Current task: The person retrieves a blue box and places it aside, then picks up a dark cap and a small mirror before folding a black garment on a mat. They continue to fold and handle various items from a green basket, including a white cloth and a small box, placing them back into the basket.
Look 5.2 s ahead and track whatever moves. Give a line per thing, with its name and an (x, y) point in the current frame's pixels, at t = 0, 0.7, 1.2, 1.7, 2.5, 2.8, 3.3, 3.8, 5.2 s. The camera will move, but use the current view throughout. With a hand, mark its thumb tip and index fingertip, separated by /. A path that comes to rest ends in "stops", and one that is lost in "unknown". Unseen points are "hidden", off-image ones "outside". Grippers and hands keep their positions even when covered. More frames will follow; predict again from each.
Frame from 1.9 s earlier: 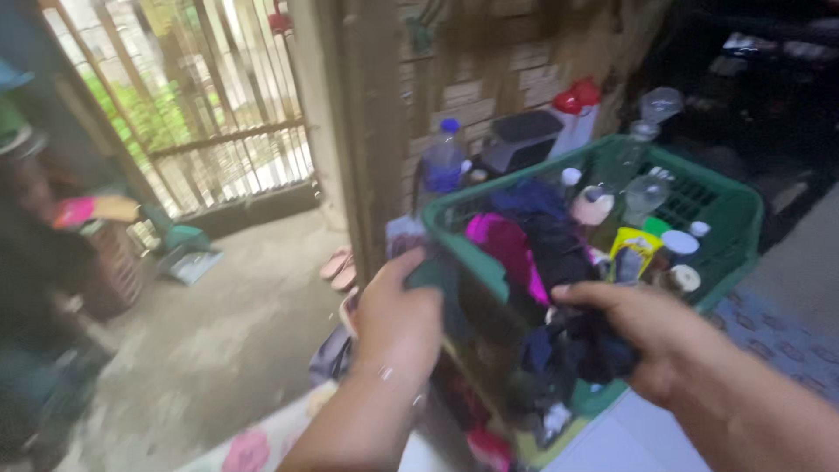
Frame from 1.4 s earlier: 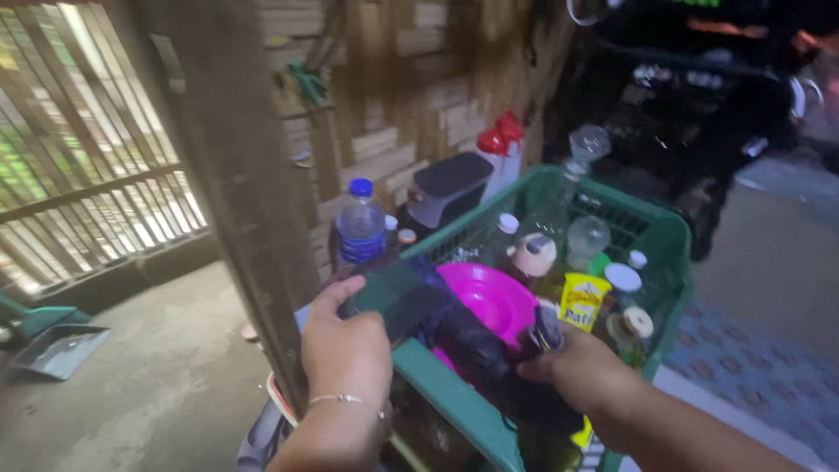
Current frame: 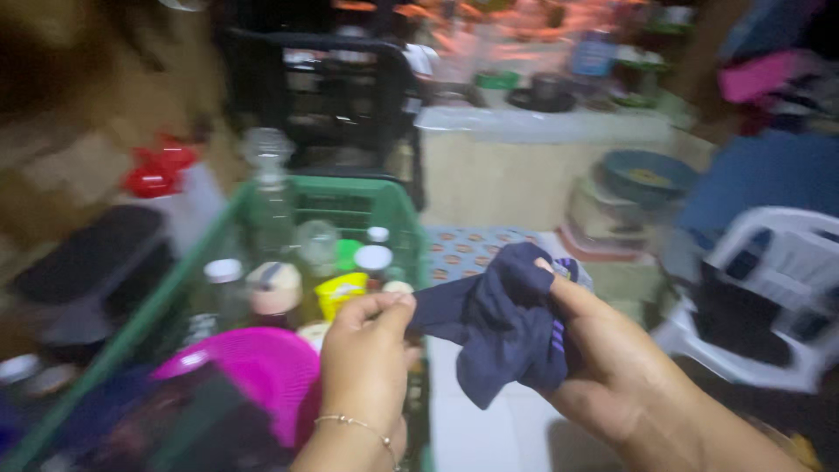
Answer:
navy sock with grey tip: (485, 321) (489, 328) (468, 334) (300, 369) hidden hidden hidden hidden hidden
navy sock with stripes: (551, 328) (613, 337) (500, 339) (323, 379) hidden hidden hidden hidden hidden
left hand: (404, 306)/(401, 306) (492, 297)/(494, 290) (441, 380)/(394, 305) (269, 331)/(266, 340) (702, 329)/(656, 237) outside unknown
right hand: (533, 265)/(505, 276) (619, 291)/(604, 301) (484, 283)/(477, 278) (396, 315)/(403, 294) (742, 375)/(752, 314) outside unknown

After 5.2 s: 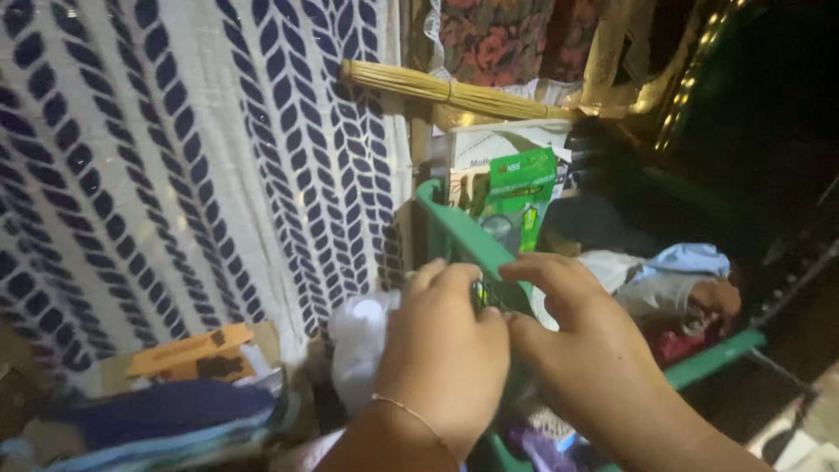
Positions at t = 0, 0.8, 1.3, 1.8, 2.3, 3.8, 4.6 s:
black garment: (590, 226) (590, 226) (590, 226) (590, 226) (590, 226) (538, 248) (489, 235)
folded grey and brown garment with red tag: (649, 286) (649, 286) (649, 286) (649, 286) (649, 286) (649, 286) (572, 292)
white dotted cloth: hidden (519, 294) (459, 263) (529, 229) (465, 267) hidden (455, 220)
light blue printed cloth: (682, 262) (682, 262) (682, 262) (682, 262) (682, 262) (682, 262) (594, 292)
green NSS lamp holder package: (518, 199) (518, 199) (438, 140) (421, 143) (420, 144) (434, 151) (415, 150)
yellow and orange DIOS booklets: hidden (486, 211) (459, 205) (446, 202) (451, 202) (440, 191) hidden
left hand: (487, 313)/(469, 276) (479, 230)/(475, 200) (442, 214)/(430, 215) (437, 221)/(421, 222) (446, 227)/(426, 224) (493, 186)/(466, 198) (433, 192)/(457, 168)
right hand: (512, 329)/(506, 277) (479, 214)/(472, 205) (455, 292)/(454, 270) (534, 253)/(536, 262) (445, 255)/(456, 249) (457, 263)/(466, 267) (538, 257)/(569, 247)

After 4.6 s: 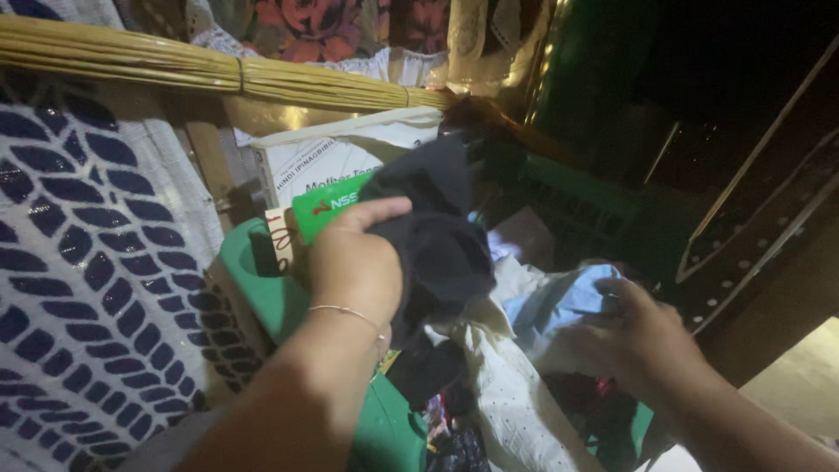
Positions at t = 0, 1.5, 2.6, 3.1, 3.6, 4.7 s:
black garment: (426, 256) (467, 346) (474, 386) (502, 256) outside outside
folded grey and brown garment with red tag: (551, 308) (474, 226) (579, 220) (787, 368) outside outside
light blue printed cloth: (570, 299) (593, 247) hidden hidden hidden hidden
green NSS lamp holder package: (334, 210) (411, 196) stops
left hand: (377, 266)/(404, 211) (422, 173)/(428, 190) (506, 283)/(463, 271) (443, 263)/(447, 186) (699, 342)/(703, 209) outside
right hand: (566, 326)/(593, 291) (651, 305)/(644, 296) (606, 238)/(590, 220) outside outside unknown

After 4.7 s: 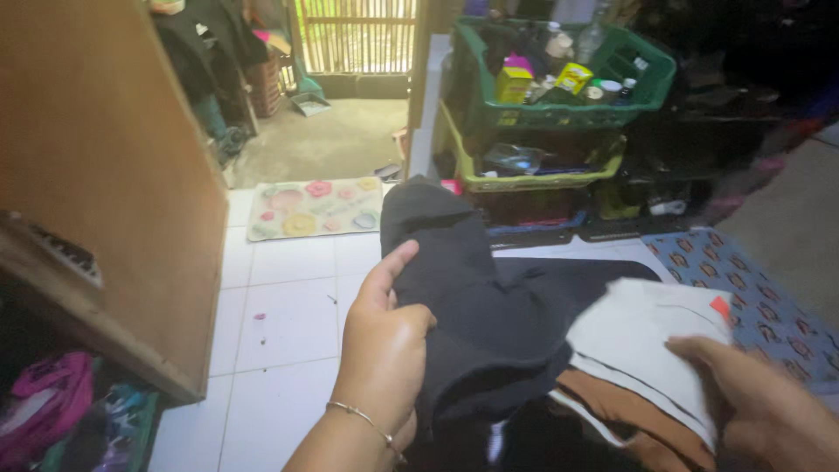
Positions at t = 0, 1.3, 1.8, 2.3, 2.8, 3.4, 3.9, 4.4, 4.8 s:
black garment: (478, 315) (590, 256) (837, 356) outside hidden hidden hidden hidden hidden
left hand: (428, 315)/(413, 239) (557, 226)/(542, 203) (798, 318)/(737, 296) outside (825, 206)/(776, 187) (274, 235)/(180, 234) (8, 272)/outside outside outside
right hand: (682, 342)/(692, 356) (697, 237)/(657, 246) outside outside outside/(833, 211) (339, 222)/(333, 177) outside/(39, 197) outside outside

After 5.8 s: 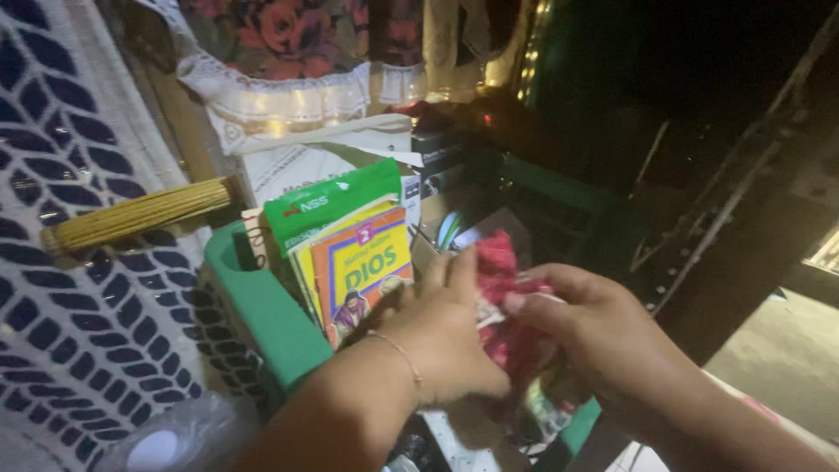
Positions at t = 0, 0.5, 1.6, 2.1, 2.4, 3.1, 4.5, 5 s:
red patterned drawstring pouch: (511, 315) (481, 386) (499, 284) stops
pale blue plastic packet: (503, 235) (503, 235) (530, 173) (567, 210) (567, 240) (500, 266) (336, 402) outside
left hand: (501, 386)/(461, 242) (480, 297)/(479, 299) (475, 184)/(477, 168) (507, 190)/(518, 199) (544, 209)/(560, 222) (511, 243)/(493, 230) (306, 375)/(333, 340) outside
right hand: (519, 304)/(511, 303) (533, 347)/(530, 327) (617, 250)/(601, 266) (598, 228)/(575, 222) (577, 242)/(564, 244) (571, 244)/(556, 246) (447, 329)/(395, 309) outside/(230, 396)

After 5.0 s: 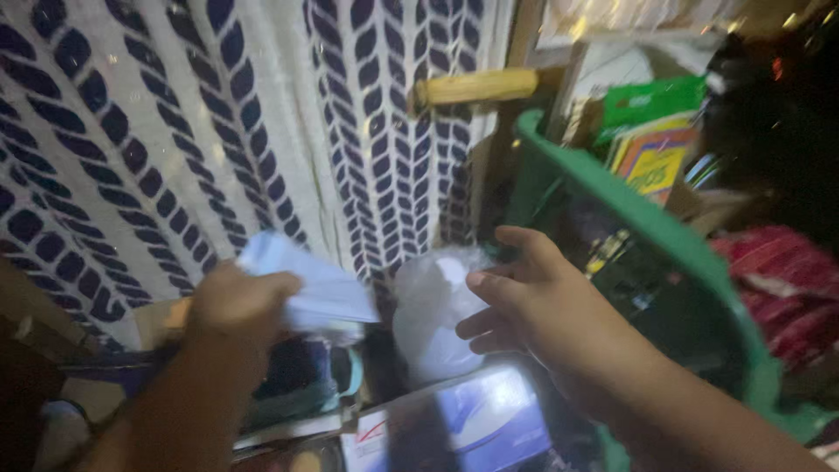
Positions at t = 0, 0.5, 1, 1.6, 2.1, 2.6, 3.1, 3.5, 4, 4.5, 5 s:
light blue printed cloth: (765, 327) (765, 327) (765, 327) (765, 327) (765, 327) (765, 327) (765, 327) (662, 297) (753, 246) (662, 195) (681, 222)
red patterned drawstring pouch: (780, 282) (780, 282) (780, 282) (780, 282) (780, 282) (676, 282) (636, 226) (614, 178) (603, 207) (666, 278) (666, 278)
pale blue plastic packet: (304, 286) (297, 317) (310, 301) (334, 303) (336, 286) (339, 258) (339, 258) hidden hidden hidden hidden
left hand: (266, 258)/(293, 260) (296, 322)/(273, 301) (324, 322)/(297, 289) (336, 336)/(315, 321) (438, 214)/(414, 185) (652, 239)/(644, 205) (655, 265)/(643, 248) (579, 116)/(573, 126) (569, 152)/(558, 170) (765, 191)/(749, 176) (686, 175)/(670, 176)
right hand: (477, 276)/(497, 243) (459, 265)/(471, 246) (444, 267)/(456, 249) (462, 264)/(467, 249) (573, 209)/(564, 192) (723, 289)/(730, 270) (692, 283)/(683, 229) (687, 342)/(669, 317) outside (796, 274)/(773, 259) (764, 308)/(748, 298)

